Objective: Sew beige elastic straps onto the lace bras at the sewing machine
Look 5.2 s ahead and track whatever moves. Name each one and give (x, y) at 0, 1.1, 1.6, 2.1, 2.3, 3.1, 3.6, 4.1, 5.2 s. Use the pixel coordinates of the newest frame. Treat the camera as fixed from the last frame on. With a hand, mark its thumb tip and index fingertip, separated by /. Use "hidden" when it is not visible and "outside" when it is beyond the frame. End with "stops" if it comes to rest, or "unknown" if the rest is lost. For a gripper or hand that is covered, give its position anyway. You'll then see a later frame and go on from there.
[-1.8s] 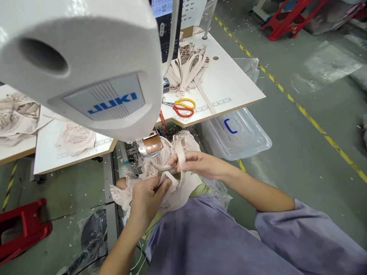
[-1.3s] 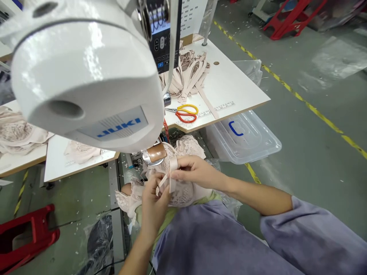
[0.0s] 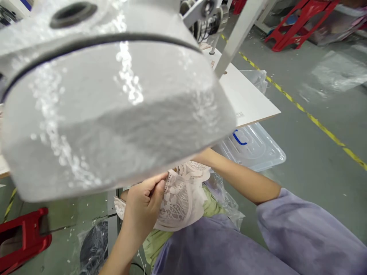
beige lace bra with straps: (177, 199) (193, 206) (192, 207) (184, 197) (187, 188) (185, 183) (185, 182) (187, 179) (187, 175)
left hand: (162, 182)/(167, 173) (164, 170)/(167, 165) (164, 171)/(166, 165) (164, 168)/(165, 164) (167, 169)/(166, 165) (166, 177)/(168, 171) (165, 180)/(163, 168) (187, 182)/(173, 163) (178, 180)/(170, 163)

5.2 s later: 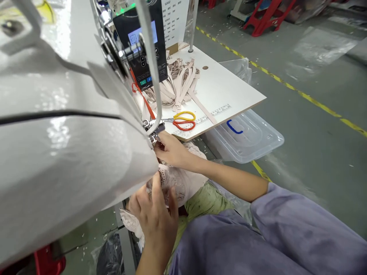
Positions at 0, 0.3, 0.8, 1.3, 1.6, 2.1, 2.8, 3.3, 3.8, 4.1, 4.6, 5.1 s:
beige lace bra with straps: (177, 183) (170, 185) (169, 191) (169, 189) (167, 204) (157, 258) (150, 241) (167, 233) (152, 214) (153, 216) (152, 213) (149, 215)
left hand: (169, 189)/(158, 173) (147, 186)/(141, 175) (152, 189)/(151, 187) (151, 192)/(149, 189) (143, 197)/(153, 198) (29, 251)/(29, 261) (128, 240)/(132, 241) (162, 235)/(162, 229) (154, 218)/(163, 208) (158, 223)/(164, 233) (151, 226)/(157, 223) (160, 220)/(159, 212)
right hand: (152, 149)/(151, 148) (162, 154)/(163, 150) (164, 180)/(166, 167) (173, 184)/(167, 167) (180, 191)/(182, 193) (195, 225)/(201, 226) (167, 233)/(169, 227) (168, 221)/(176, 218) (160, 220)/(165, 218) (166, 227)/(170, 215) (177, 208)/(178, 208) (165, 218)/(161, 217)

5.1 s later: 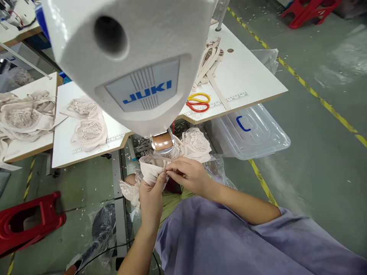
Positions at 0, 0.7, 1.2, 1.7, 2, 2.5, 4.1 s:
beige lace bra with straps: (155, 168) (161, 170) (161, 172) (167, 170) (168, 168) (173, 169) (167, 149)
left hand: (164, 172)/(163, 169) (173, 181)/(175, 185) (173, 177)/(171, 179) (180, 170)/(178, 174) (176, 175)/(175, 170) (184, 178)/(183, 178) (166, 171)/(151, 143)
right hand: (169, 172)/(166, 171) (179, 180)/(177, 180) (180, 179)/(179, 177) (191, 173)/(184, 172) (192, 171)/(191, 166) (194, 177)/(194, 173) (176, 138)/(185, 137)

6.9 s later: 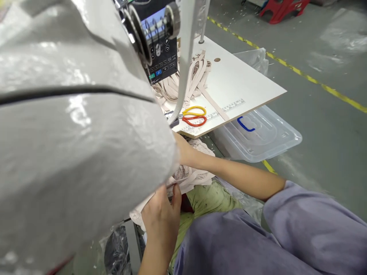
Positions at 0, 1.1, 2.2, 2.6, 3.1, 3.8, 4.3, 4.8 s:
beige lace bra with straps: (183, 178) (170, 191) (176, 207) (172, 198) (178, 197) (170, 205) (166, 207) (162, 204)
red and yellow scissors: (192, 116) (192, 116) (192, 116) (192, 116) (194, 115) (197, 207) (201, 210) (192, 206)
left hand: (172, 186)/(161, 167) (195, 203)/(165, 185) (179, 210)/(184, 218) (176, 203)/(183, 209) (168, 204)/(173, 210) (166, 209)/(172, 216) (158, 211)/(161, 221) (159, 208)/(164, 217)
right hand: (160, 148)/(153, 143) (181, 181)/(179, 170) (185, 212)/(181, 200) (183, 207)/(179, 204) (196, 119)/(190, 115) (204, 220)/(195, 205) (208, 229)/(199, 210) (195, 218)/(187, 205)

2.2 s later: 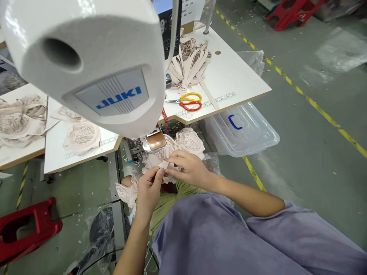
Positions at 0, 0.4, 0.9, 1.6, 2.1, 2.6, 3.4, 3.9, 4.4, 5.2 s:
beige lace bra with straps: (161, 168) (158, 162) (164, 160) (156, 166) (152, 168) (149, 167) (160, 164) (163, 177) (160, 149) (161, 147)
red and yellow scissors: (188, 102) (188, 102) (187, 98) (180, 173) (183, 175) (176, 173) (189, 103) stops
left hand: (162, 169)/(167, 177) (160, 165)/(166, 172) (154, 163)/(157, 172) (152, 168)/(156, 176) (144, 169)/(146, 179) (146, 168)/(149, 177) (154, 174)/(158, 174) (175, 219)/(145, 173) (164, 161)/(156, 140) (158, 158)/(149, 138)
right hand: (167, 171)/(165, 164) (167, 168)/(164, 168) (188, 100)/(184, 97) (182, 180)/(177, 169) (185, 186)/(180, 173) (175, 179)/(171, 171) (171, 159)/(172, 160) (164, 157)/(164, 164) (158, 121)/(157, 122) (151, 116)/(149, 117)

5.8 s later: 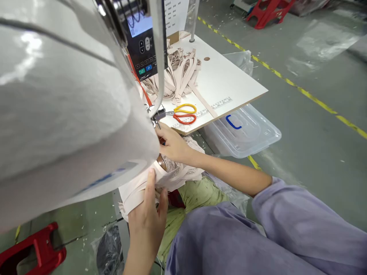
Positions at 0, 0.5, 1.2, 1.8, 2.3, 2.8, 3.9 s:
beige lace bra with straps: (162, 177) (166, 173) (170, 173) (187, 197) (175, 210) (190, 195) (176, 174)
left hand: (161, 192)/(150, 170) (164, 189)/(154, 168) (171, 190)/(143, 170) (198, 236)/(196, 215) (176, 231)/(185, 242) (135, 212)/(131, 212) (117, 204)/(117, 204)
right hand: (149, 144)/(148, 143) (158, 140)/(157, 139) (165, 146)/(162, 143) (194, 201)/(194, 201) (190, 220)/(188, 216) unknown

